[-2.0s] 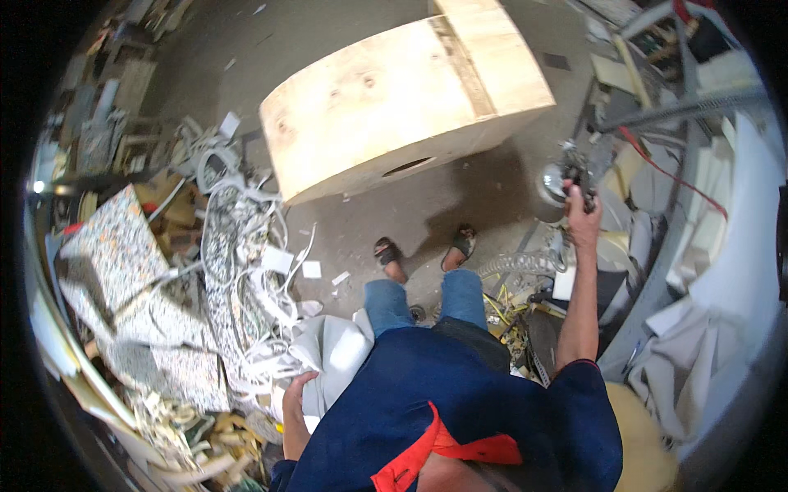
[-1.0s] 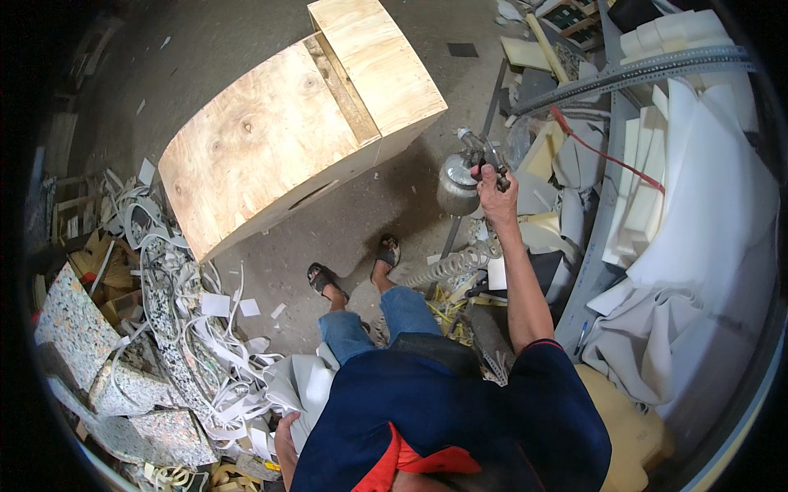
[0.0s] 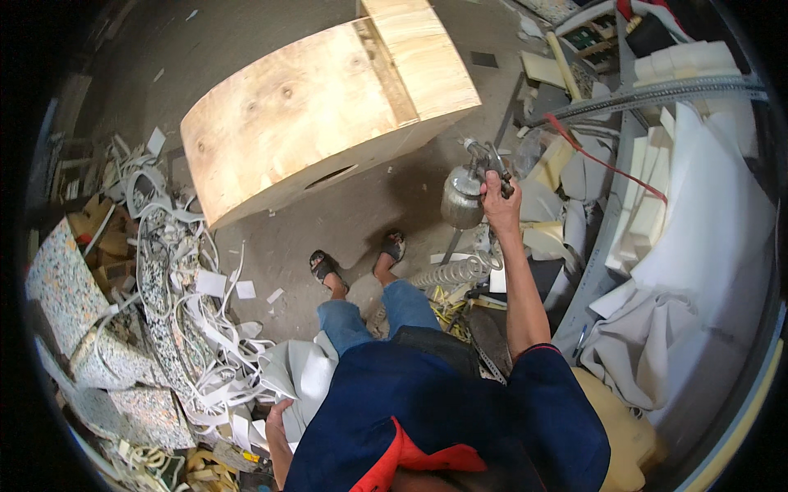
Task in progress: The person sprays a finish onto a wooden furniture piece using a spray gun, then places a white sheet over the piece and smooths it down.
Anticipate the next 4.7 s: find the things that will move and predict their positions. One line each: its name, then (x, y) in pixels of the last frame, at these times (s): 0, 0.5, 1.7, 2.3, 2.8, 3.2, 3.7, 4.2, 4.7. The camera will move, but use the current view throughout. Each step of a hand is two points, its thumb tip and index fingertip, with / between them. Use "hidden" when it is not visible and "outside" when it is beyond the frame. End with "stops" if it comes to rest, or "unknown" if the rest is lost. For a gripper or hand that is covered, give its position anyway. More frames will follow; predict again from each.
metal spray gun: (469, 187) (357, 237) (370, 235) (458, 198) (499, 174) (541, 155) (535, 145) (542, 103) (536, 93)
white padding sheet: (299, 379) (296, 395) (295, 409) (349, 387) (340, 334) (474, 276) (530, 255) (564, 237) (602, 259)
left hand: (292, 407)/(290, 399) (283, 414)/(287, 410) (295, 411)/(286, 399) (410, 286)/(399, 271) (412, 214)/(406, 211) (537, 174)/(549, 146) (548, 165)/(555, 150) (550, 152)/(516, 122) (554, 187)/(524, 191)
right hand: (486, 172)/(484, 181) (365, 228)/(372, 223) (388, 220)/(390, 223) (472, 189)/(472, 186) (511, 165)/(506, 166) (526, 170)/(520, 148) (534, 176)/(530, 162) (552, 114)/(537, 95) (546, 97)/(532, 90)

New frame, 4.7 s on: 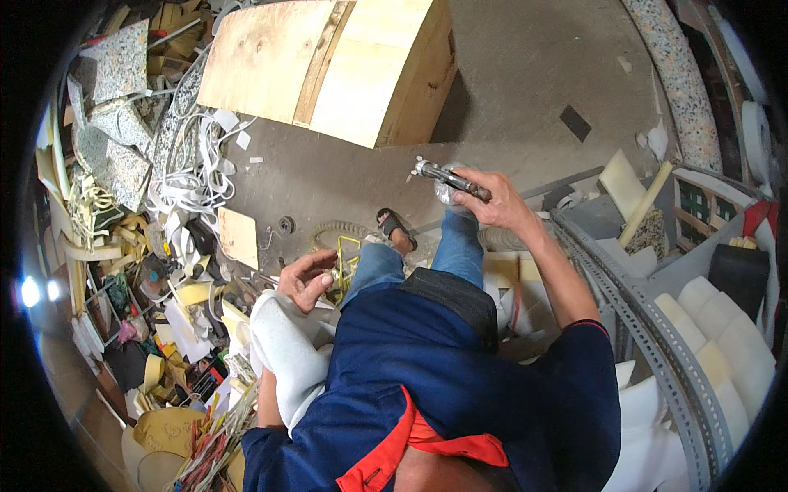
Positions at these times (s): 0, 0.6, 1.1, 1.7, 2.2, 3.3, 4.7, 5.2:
metal spray gun: (449, 183) (458, 171) (468, 136) (506, 63) (512, 52) (498, 118) (486, 140) (501, 29)
white padding sheet: (288, 357) (289, 362) (299, 359) (309, 343) (316, 339) (333, 363) (327, 361) (340, 361)
left hand: (327, 276)/(330, 253) (325, 281)/(324, 256) (330, 278)/(328, 255) (342, 264)/(338, 241) (350, 258)/(346, 235) (366, 275)/(359, 248) (351, 278)/(348, 249) (360, 282)/(355, 254)
right hand: (454, 197)/(453, 176) (456, 183)/(458, 162) (469, 130)/(473, 123) (522, 38)/(515, 55) (547, 16)/(523, 32) (499, 112)/(501, 105) (492, 132)/(491, 122) (488, 8)/(501, 14)

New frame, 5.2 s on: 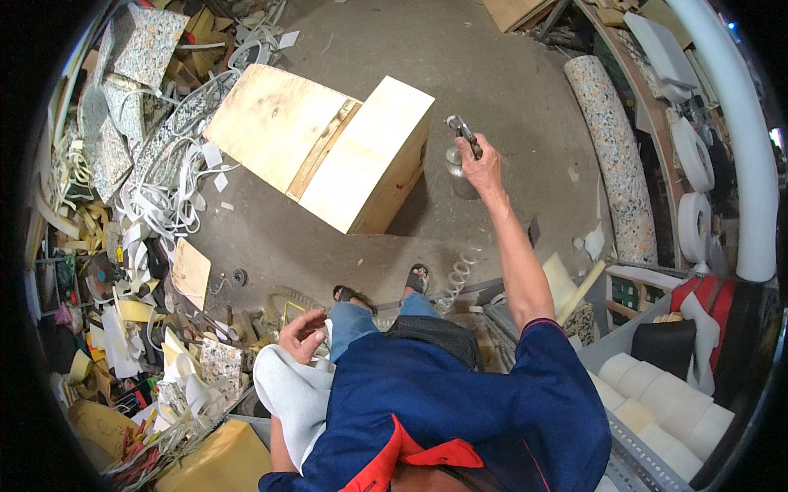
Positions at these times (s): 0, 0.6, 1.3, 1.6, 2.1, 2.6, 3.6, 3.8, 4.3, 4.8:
metal spray gun: (462, 157) (416, 166) (452, 124) (477, 143) (470, 146) (445, 172) (421, 242) (422, 259) (406, 273) (441, 241)
white padding sheet: (293, 396) (284, 367) (338, 359) (339, 350) (347, 356) (344, 379) (318, 413) (312, 416) (301, 410) (303, 392)
left hand: (320, 334)/(318, 313) (313, 307)/(316, 287) (358, 285)/(352, 267) (361, 277)/(356, 260) (367, 284)/(360, 267) (359, 305)/(352, 287) (329, 346)/(327, 326) (322, 348)/(323, 329) (320, 342)/(321, 326) (326, 330)/(327, 313)
right hand: (456, 141)/(466, 143) (413, 135)/(428, 158) (455, 87)/(458, 110) (479, 107)/(481, 127) (472, 118)/(477, 136) (454, 145)/(459, 163) (428, 239)/(431, 230) (426, 258)/(426, 241) (403, 281)/(406, 263) (440, 245)/(441, 230)

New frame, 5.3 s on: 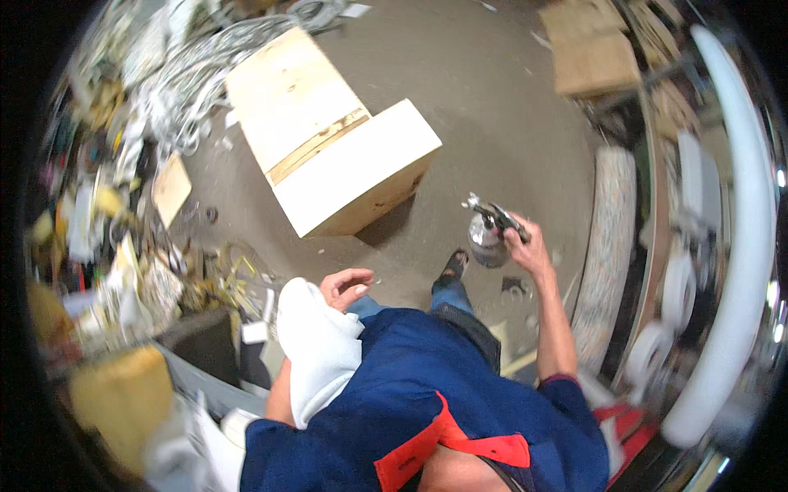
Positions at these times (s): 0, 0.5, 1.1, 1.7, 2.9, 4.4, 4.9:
metal spray gun: (490, 230) (487, 124) (431, 79) (414, 73) (364, 25) (336, 13) (309, 16)
white padding sheet: (316, 347) (435, 326) (529, 228) (576, 187) (546, 126) (550, 117) (549, 117)
left hand: (365, 288)/(370, 274) (449, 251)/(446, 242) (487, 169)/(475, 171) (522, 146)/(507, 155) (487, 101)/(473, 112) stops
right hand: (499, 232)/(497, 218) (497, 115)/(482, 113) (435, 70)/(422, 73) (401, 65)/(395, 69) (344, 12)/(355, 19) (312, 3)/(323, 9) (281, 9)/(293, 15)

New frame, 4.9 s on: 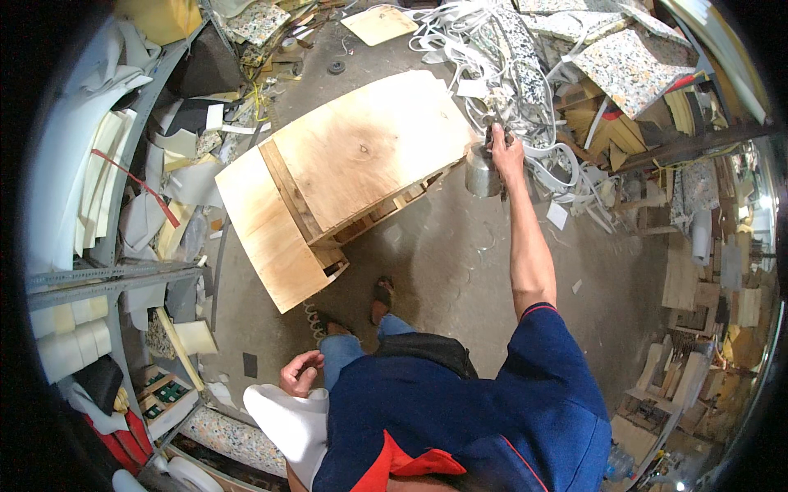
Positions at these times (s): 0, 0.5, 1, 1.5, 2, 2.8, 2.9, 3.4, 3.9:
metal spray gun: (485, 162) (469, 151) (446, 175) (490, 204) (440, 242) (355, 329) (355, 337) (308, 365) (257, 355)
white padding sheet: (291, 424) (292, 420) (291, 423) (276, 427) (248, 423) (205, 425) (204, 426) (150, 372) (117, 304)
left hand: (313, 368)/(315, 352) (314, 362)/(317, 347) (312, 364)/(314, 346) (302, 371)/(307, 355) (275, 375)/(282, 355) (227, 390)/(237, 373) (227, 393)/(237, 376) (178, 355)/(195, 343) (150, 299)/(168, 293)
right hand: (494, 125)/(492, 142) (480, 115)/(482, 129) (460, 134)/(458, 156) (499, 175)/(498, 184) (451, 220)/(451, 229) (365, 318)/(368, 323) (366, 325)/(367, 329) (319, 364)/(323, 364) (266, 367)/(271, 362)

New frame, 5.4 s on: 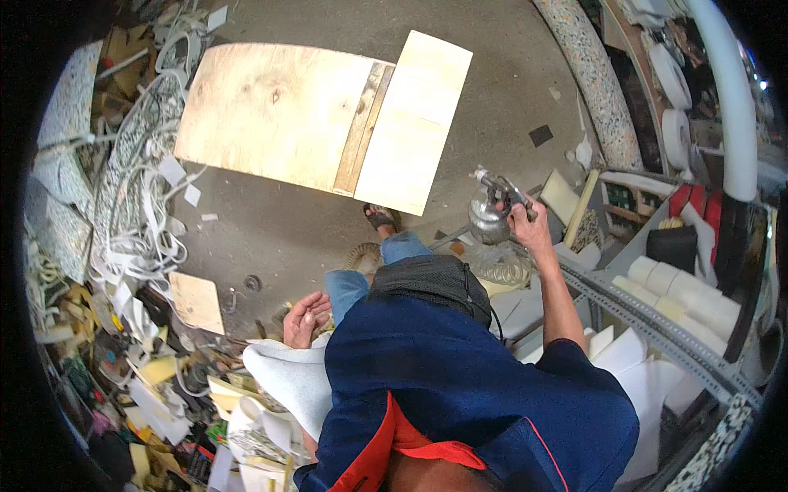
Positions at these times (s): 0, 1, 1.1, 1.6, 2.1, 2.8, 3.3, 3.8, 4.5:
metal spray gun: (492, 209) (407, 286) (399, 287) (314, 268) (205, 240) (152, 209) (150, 204) (145, 161) (151, 112)
white padding sheet: (291, 379) (159, 287) (157, 279) (134, 279) (97, 248) (73, 203) (73, 165) (105, 57) (111, 33)
left hand: (309, 315)/(316, 295) (200, 256)/(223, 243) (200, 256)/(222, 244) (169, 264)/(188, 255) (123, 237)/(142, 231) (95, 196)/(111, 194) (97, 157)/(112, 156) (127, 71)/(136, 76) (129, 47)/(138, 51)
right hand: (510, 204)/(504, 205) (429, 293)/(428, 286) (426, 290)/(417, 291) (325, 274)/(338, 267) (204, 249)/(225, 242) (146, 208)/(167, 206) (139, 209)/(166, 212) (141, 167)/(148, 171) (146, 114)/(153, 122)

